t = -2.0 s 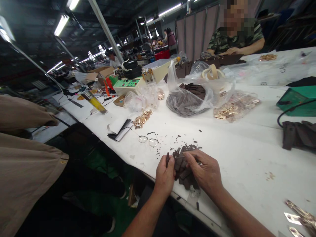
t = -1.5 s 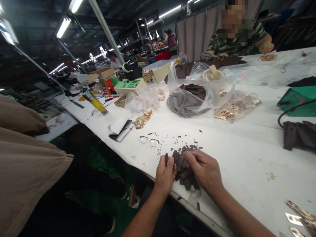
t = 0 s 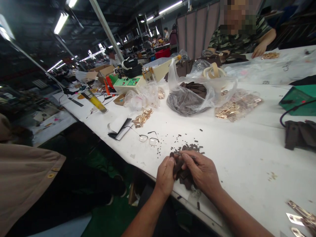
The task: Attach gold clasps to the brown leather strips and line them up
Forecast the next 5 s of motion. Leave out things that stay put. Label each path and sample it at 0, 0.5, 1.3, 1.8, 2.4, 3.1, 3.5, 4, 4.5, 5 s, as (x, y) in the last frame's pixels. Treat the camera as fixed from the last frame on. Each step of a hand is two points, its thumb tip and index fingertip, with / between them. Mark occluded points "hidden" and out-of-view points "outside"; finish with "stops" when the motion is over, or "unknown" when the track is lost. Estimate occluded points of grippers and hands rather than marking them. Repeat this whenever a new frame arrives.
single brown leather strip: (172, 156) (173, 155) (173, 155) (169, 157) (168, 154) (167, 156) (168, 157) (168, 165) (160, 179) (154, 183)
thin metal awl: (180, 155) (178, 154) (180, 156) (179, 154) (181, 160) (174, 164) (180, 164) (178, 179) (176, 212) (169, 216)
left hand: (174, 158)/(179, 165) (173, 158)/(175, 152) (174, 159)/(173, 151) (169, 162)/(171, 161) (168, 159)/(170, 155) (167, 160)/(168, 154) (168, 160)/(168, 155) (166, 172)/(166, 164) (159, 190)/(161, 172) (156, 193)/(160, 183)
right hand: (185, 155)/(179, 154) (184, 157)/(178, 156) (182, 159)/(175, 155) (185, 156)/(179, 155) (178, 161)/(173, 158) (174, 168)/(165, 163) (178, 167)/(168, 162) (176, 183)/(168, 181) (170, 211)/(161, 198) (166, 214)/(157, 202)

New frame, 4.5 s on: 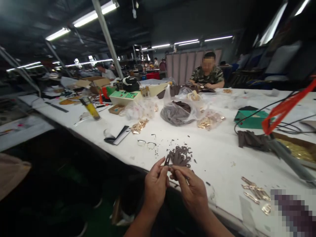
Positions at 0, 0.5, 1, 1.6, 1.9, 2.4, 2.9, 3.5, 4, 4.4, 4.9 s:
single brown leather strip: (166, 162) (161, 166) (164, 171) (170, 178) (171, 177) (167, 172) (172, 174) (173, 176) (173, 177) (174, 177) (177, 179)
thin metal awl: (181, 173) (179, 179) (178, 182) (184, 182) (184, 184) (204, 174) (192, 190) (192, 195) (193, 197) (193, 198) (192, 192)
left hand: (168, 166)/(166, 159) (164, 170)/(165, 167) (167, 175)/(168, 167) (167, 174)/(172, 180) (170, 183)/(172, 189) (166, 177)/(168, 183) (172, 177)/(175, 174) (174, 180)/(175, 175) (175, 178)/(178, 175) (175, 179)/(177, 174) (179, 186)/(182, 176)
right hand: (177, 173)/(170, 168) (173, 179)/(167, 173) (172, 182)/(164, 175) (178, 181)/(174, 175) (177, 184)/(176, 185) (196, 170)/(194, 173) (185, 187)/(178, 182) (183, 189)/(175, 182) (186, 192)/(177, 183) (184, 191)/(176, 181) (182, 187)/(174, 181)

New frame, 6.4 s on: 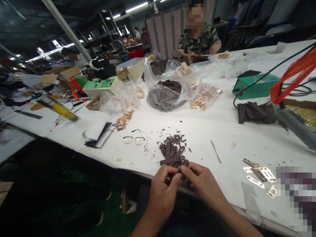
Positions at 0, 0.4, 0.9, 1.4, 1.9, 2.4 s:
single brown leather strip: (170, 176) (165, 177) (159, 178) (153, 178) (151, 179) (150, 177)
left hand: (179, 174)/(180, 175) (166, 169)/(166, 162) (165, 175)/(166, 174) (158, 175)/(160, 178) (157, 176)/(159, 179) (156, 173)/(157, 173)
right hand: (182, 167)/(183, 178) (182, 158)/(185, 166) (165, 157)/(170, 145) (164, 159)/(166, 142) (166, 157)/(167, 156) (167, 161)/(169, 160)

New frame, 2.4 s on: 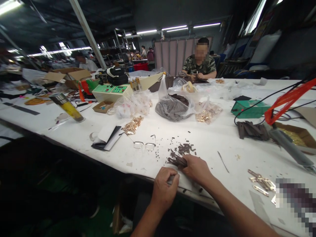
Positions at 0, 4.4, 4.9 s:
thin metal awl: (223, 162) (216, 152) (214, 152)
right hand: (182, 167)/(184, 166) (217, 150)/(218, 145) (225, 158)/(226, 158)

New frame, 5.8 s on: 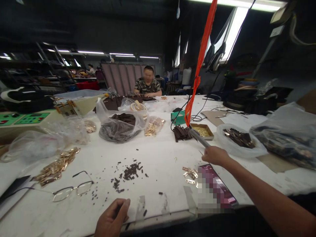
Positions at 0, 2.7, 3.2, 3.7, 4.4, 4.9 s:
stack of brown leather strips: hidden (175, 132) (175, 132) (180, 141) (116, 217) (123, 208)
right hand: (203, 158)/(206, 159) (176, 133)/(179, 132) (176, 133)/(179, 132) (177, 138)/(180, 142) (118, 227)/(117, 217) (116, 229)/(119, 211)

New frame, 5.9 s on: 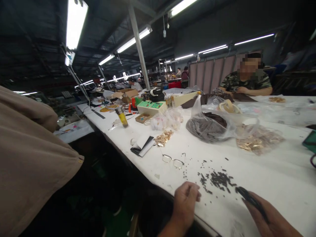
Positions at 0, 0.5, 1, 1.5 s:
stack of brown leather strips: (243, 198) (258, 197) (258, 195) (255, 196)
left hand: (196, 183)/(200, 190) (191, 178)/(191, 181) (195, 179)/(194, 182) (194, 181)/(193, 186)

